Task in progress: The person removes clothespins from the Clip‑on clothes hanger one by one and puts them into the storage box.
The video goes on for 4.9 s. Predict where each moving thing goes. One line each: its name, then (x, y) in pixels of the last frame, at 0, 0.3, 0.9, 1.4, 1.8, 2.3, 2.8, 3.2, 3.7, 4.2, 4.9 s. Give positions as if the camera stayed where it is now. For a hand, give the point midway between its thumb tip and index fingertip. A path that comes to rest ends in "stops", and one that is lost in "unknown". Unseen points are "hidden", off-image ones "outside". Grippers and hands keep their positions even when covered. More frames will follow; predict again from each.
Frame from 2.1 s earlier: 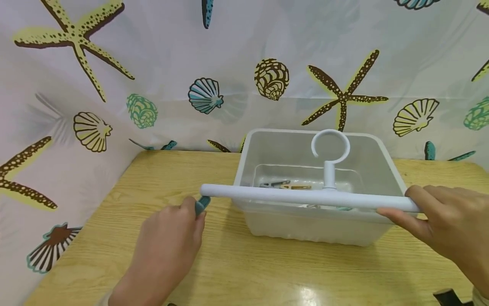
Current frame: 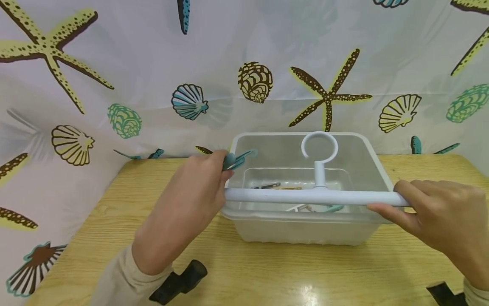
pale blue plastic clip hanger: (320, 196) (321, 194) (319, 195) (319, 196) (319, 194) (323, 185) (319, 194) stops
dark teal clothespin: (235, 160) (238, 158) (240, 155) (247, 150) (259, 141) (263, 141) (265, 140) (265, 140) (262, 142) (258, 148) (258, 146)
left hand: (218, 172) (222, 170) (224, 167) (229, 163) (238, 154) (241, 155) stops

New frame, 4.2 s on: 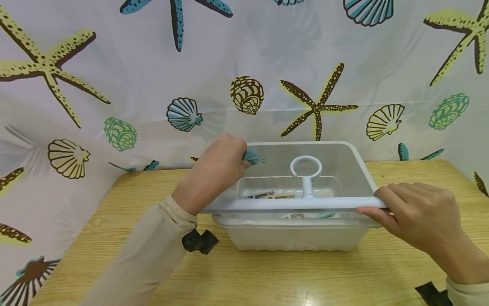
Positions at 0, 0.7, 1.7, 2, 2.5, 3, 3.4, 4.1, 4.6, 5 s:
pale blue plastic clip hanger: (307, 202) (308, 204) (306, 201) (309, 212) (304, 233) (305, 263) (302, 285) (302, 303) outside outside
dark teal clothespin: (251, 156) (250, 155) (255, 212) stops
left hand: (234, 164) (235, 164) (220, 203) (216, 213) (211, 233) (207, 258) (207, 277) (207, 296) (206, 299) (210, 302)
right hand: (348, 202) (349, 202) (347, 201) (352, 210) (348, 226) (350, 256) (347, 271) (344, 296) (342, 301) (340, 304)

